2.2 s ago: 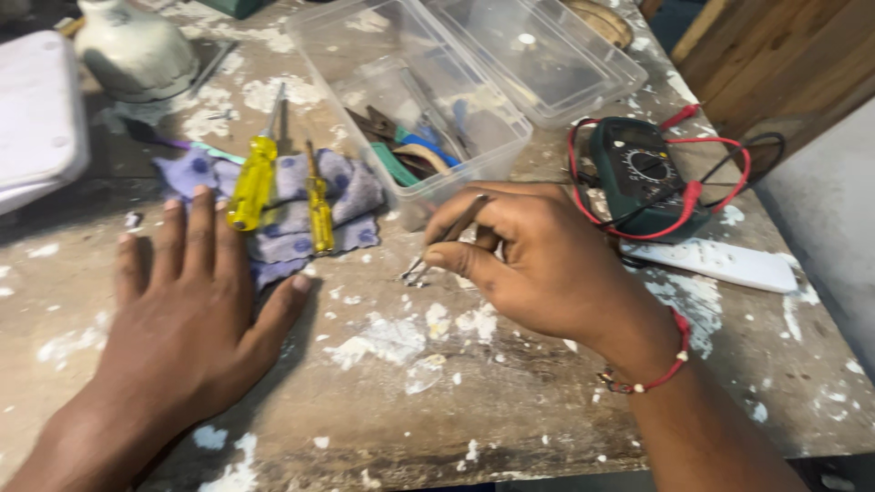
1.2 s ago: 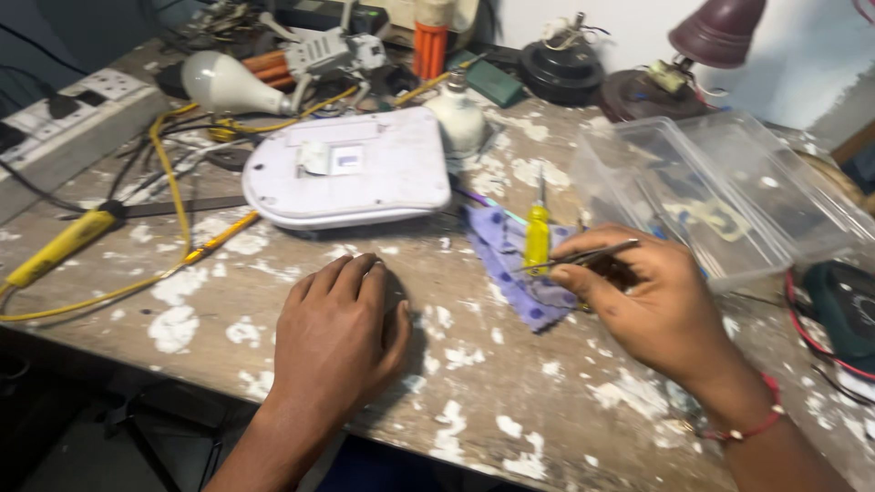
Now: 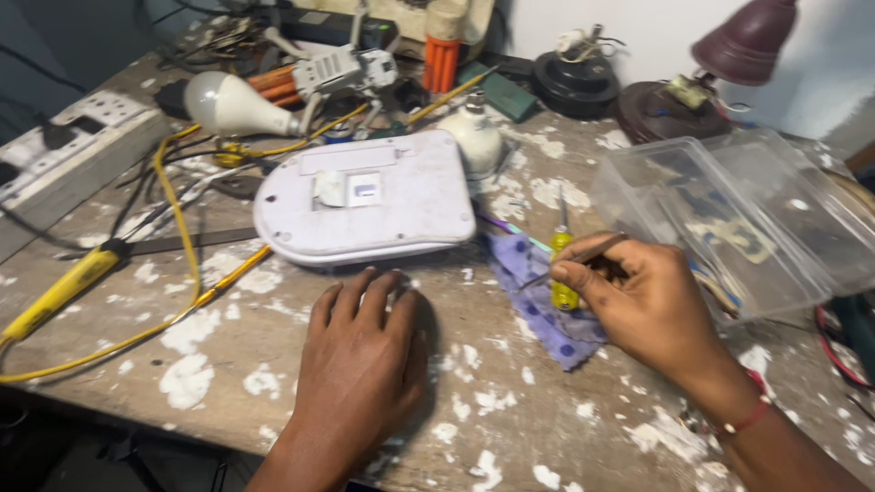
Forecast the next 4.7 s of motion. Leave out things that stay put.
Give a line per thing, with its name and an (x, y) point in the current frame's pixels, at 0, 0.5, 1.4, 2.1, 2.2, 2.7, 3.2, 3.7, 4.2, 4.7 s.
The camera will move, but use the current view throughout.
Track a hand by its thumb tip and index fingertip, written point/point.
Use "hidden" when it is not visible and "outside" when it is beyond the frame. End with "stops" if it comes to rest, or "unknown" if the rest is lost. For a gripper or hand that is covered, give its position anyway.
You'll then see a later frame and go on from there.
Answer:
metal tweezers: (574, 260) (822, 375) outside (777, 406) (774, 404) (751, 389) stops
white scale back cover with battery compartment: (365, 193) (365, 193) (365, 193) (365, 193) (365, 193) (382, 190) (388, 189) (404, 168) (423, 160) (463, 188)
white scale front housing with circuit board: (369, 257) (369, 257) (369, 257) (369, 257) (369, 257) (389, 249) (393, 246) (402, 195) (416, 170) (455, 200)
round ribbed white scale platter: hidden hidden hidden hidden hidden hidden hidden (373, 212) (386, 207) (383, 251)
left hand: (418, 340)/(408, 287) (624, 390)/(606, 295) (618, 378)/(605, 289) (512, 344)/(499, 257) (427, 282)/(389, 217) (303, 209)/(275, 193) (275, 186)/(273, 182) (292, 186)/(282, 186) (329, 197)/(322, 191) (324, 220)/(326, 228)
right hand: (560, 271)/(559, 261) (765, 377)/(750, 367) (755, 370)/(755, 348) (801, 414)/(740, 364) (760, 380)/(742, 378) (481, 174)/(484, 176) (477, 189)/(467, 193) (491, 184)/(480, 189) (507, 175)/(499, 180) (554, 196)/(541, 207)

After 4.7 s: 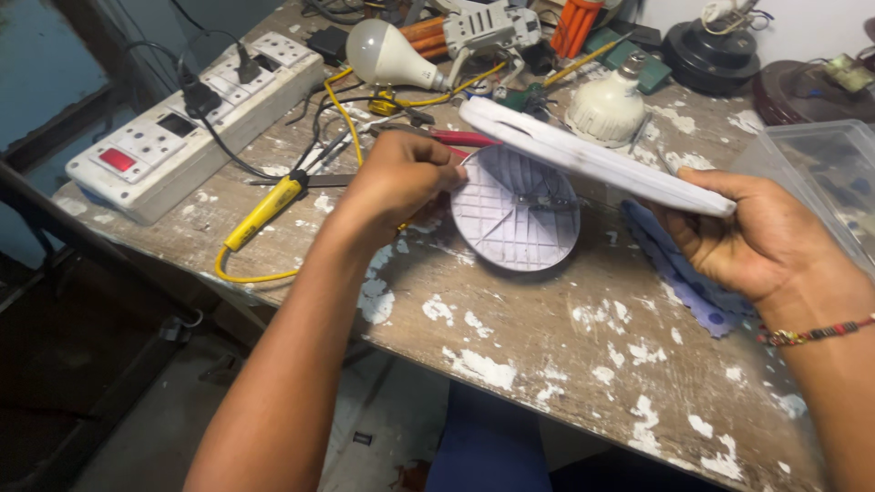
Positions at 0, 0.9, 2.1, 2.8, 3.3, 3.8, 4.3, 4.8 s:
white scale back cover with battery compartment: (591, 154) (594, 232) (569, 252) (573, 252) (571, 255) (568, 259) (572, 256) (583, 257)
white scale front housing with circuit board: (585, 165) (590, 276) (563, 321) (567, 323) (565, 327) (562, 331) (566, 325) (579, 326)
round ribbed white scale platter: (515, 208) (522, 271) hidden hidden hidden hidden hidden hidden
left hand: (463, 172)/(462, 181) (471, 219)/(471, 222) (488, 322)/(461, 202) (490, 316)/(466, 200) (487, 315)/(464, 200) (483, 318)/(462, 203) (490, 315)/(464, 206) (494, 320)/(468, 214)
right hand: (690, 170)/(670, 182) (706, 241)/(677, 242) (650, 273)/(656, 247) (660, 268)/(652, 258) (688, 262)/(670, 263) (685, 273)/(673, 287) (651, 302)/(658, 277) (628, 338)/(654, 261)

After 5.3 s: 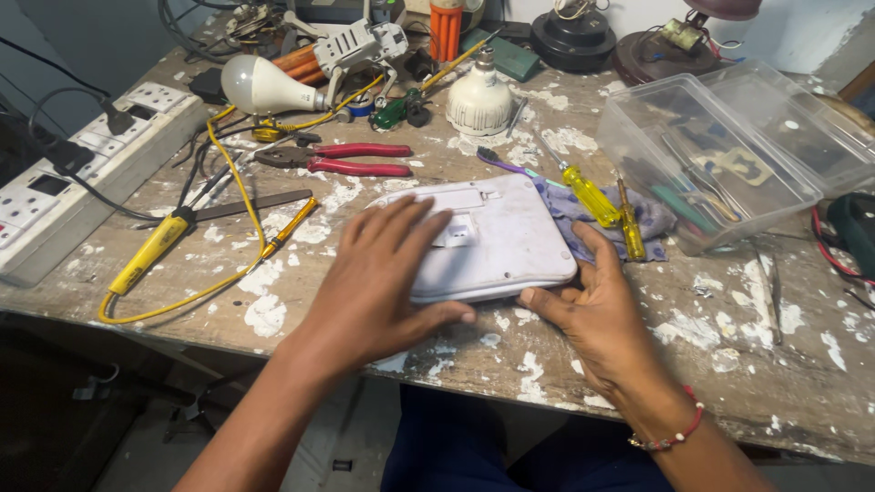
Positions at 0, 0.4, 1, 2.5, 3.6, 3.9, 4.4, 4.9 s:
white scale back cover with battery compartment: (468, 235) (470, 233) (493, 229) (476, 221) (478, 212) (474, 219) (466, 221) (460, 203)
white scale front housing with circuit board: (479, 294) (490, 289) (527, 279) (509, 266) (486, 283) (489, 287) (438, 266) (438, 266)
left hand: (473, 322)/(443, 213) (487, 303)/(478, 228) (506, 297)/(466, 228) (487, 283)/(444, 211) (478, 275)/(428, 205) (479, 284)/(431, 210) (446, 268)/(416, 191) (398, 202)/(391, 170)
right hand: (527, 294)/(571, 227) (532, 293)/(581, 232) (536, 279)/(534, 253) (510, 277)/(482, 271) (550, 276)/(551, 231) (546, 280)/(538, 242) (554, 238)/(555, 154) (563, 198)/(530, 175)

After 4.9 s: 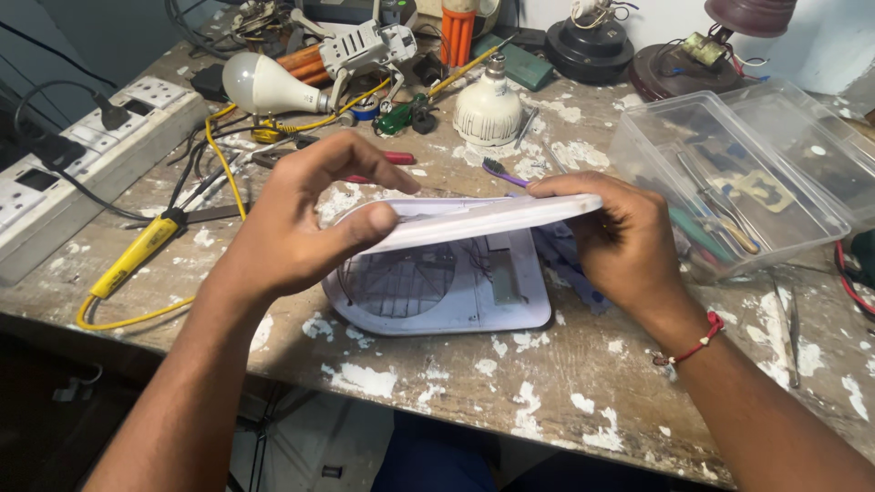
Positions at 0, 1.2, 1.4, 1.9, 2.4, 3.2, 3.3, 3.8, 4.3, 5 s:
white scale back cover with battery compartment: (465, 219) (448, 160) (446, 161) (444, 163) (437, 162) (435, 160) (435, 160) (432, 162) (431, 161) (418, 151)
left hand: (398, 218)/(394, 182) (353, 190)/(345, 179) (350, 185)/(341, 170) (346, 188)/(335, 173) (345, 189)/(334, 175) (345, 188)/(334, 173) (345, 187)/(334, 172) (346, 186)/(334, 166) (345, 187)/(333, 167) (335, 181)/(323, 165)
right hand: (573, 216)/(539, 191) (547, 148)/(541, 138) (542, 150)/(533, 138) (535, 152)/(539, 158) (532, 168)/(532, 143) (525, 181)/(534, 140) (522, 184)/(533, 138) (518, 187)/(523, 153) (521, 188)/(524, 163) (524, 179)/(519, 148)

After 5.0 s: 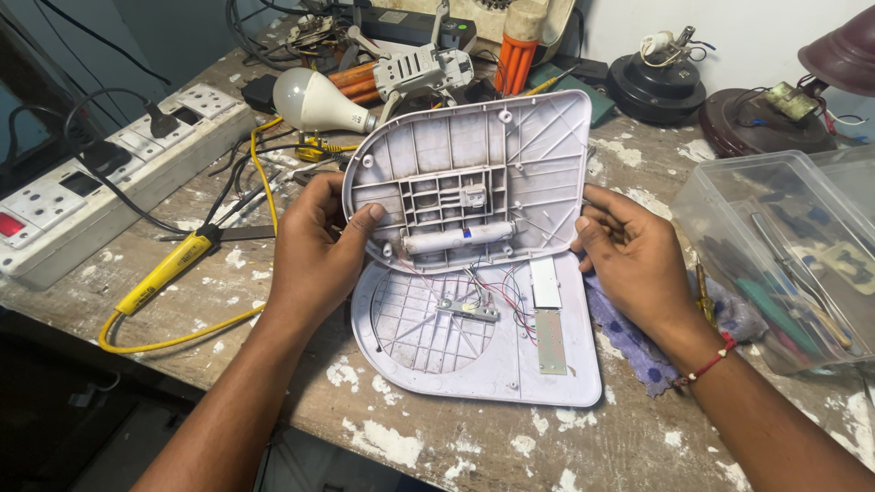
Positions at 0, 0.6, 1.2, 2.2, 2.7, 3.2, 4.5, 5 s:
white scale back cover with battery compartment: (468, 184) (449, 185) (448, 201) (452, 206) stops
left hand: (379, 209)/(368, 191) (369, 207)/(358, 190) (375, 219)/(340, 183) (376, 227)/(343, 187) (383, 228)/(359, 196) stops
right hand: (578, 224)/(576, 189) (560, 219)/(549, 175) (552, 227)/(544, 197) (548, 276)/(565, 267) (553, 278)/(568, 282) (549, 279)/(570, 284) (575, 296)/(585, 269) (586, 305)/(586, 264)

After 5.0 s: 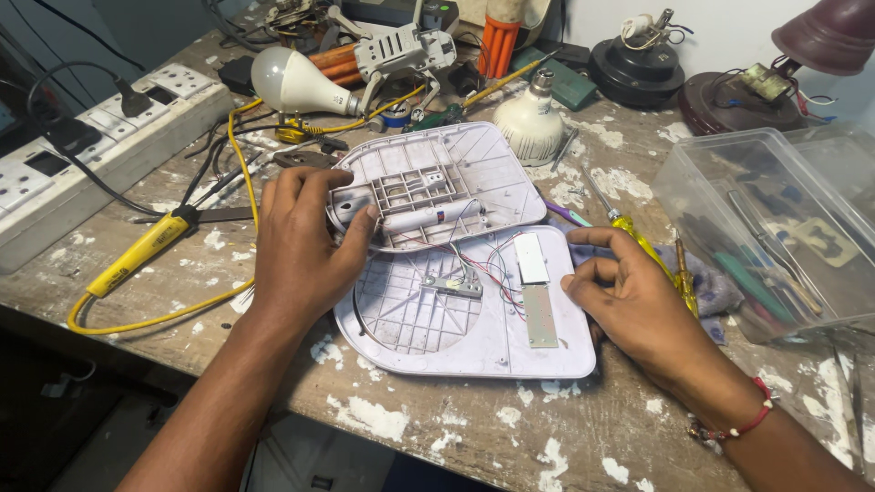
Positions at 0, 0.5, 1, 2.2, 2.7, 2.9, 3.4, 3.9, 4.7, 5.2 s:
white scale back cover with battery compartment: (437, 186) (434, 192) (432, 193) (421, 205) (426, 189) (427, 187) (423, 194) (409, 187) stops
white scale front housing with circuit board: (465, 301) (461, 308) (460, 314) (430, 322) (425, 323) (425, 322) (423, 320) (415, 294) (421, 236) (420, 224)
round ribbed white scale platter: (417, 298) (417, 298) (417, 298) (417, 298) (417, 298) (417, 298) (417, 298) (398, 271) (423, 299) (426, 299)
left hand: (367, 215)/(344, 181) (374, 208)/(362, 187) (452, 311)/(437, 285) (379, 386)/(383, 356) (358, 377)/(366, 348) (351, 377)/(362, 344) (349, 375)/(358, 338) (347, 325)/(353, 291) (387, 256)/(353, 213) (384, 246)/(350, 200)
right hand: (569, 285)/(568, 245) (570, 283)/(568, 252) (563, 291)/(565, 270) (539, 266)/(523, 242) (552, 236)/(542, 217) (550, 232)/(541, 215) (539, 249)/(529, 234) (496, 334)/(494, 278) (496, 276)/(494, 245) (522, 270)/(511, 242)

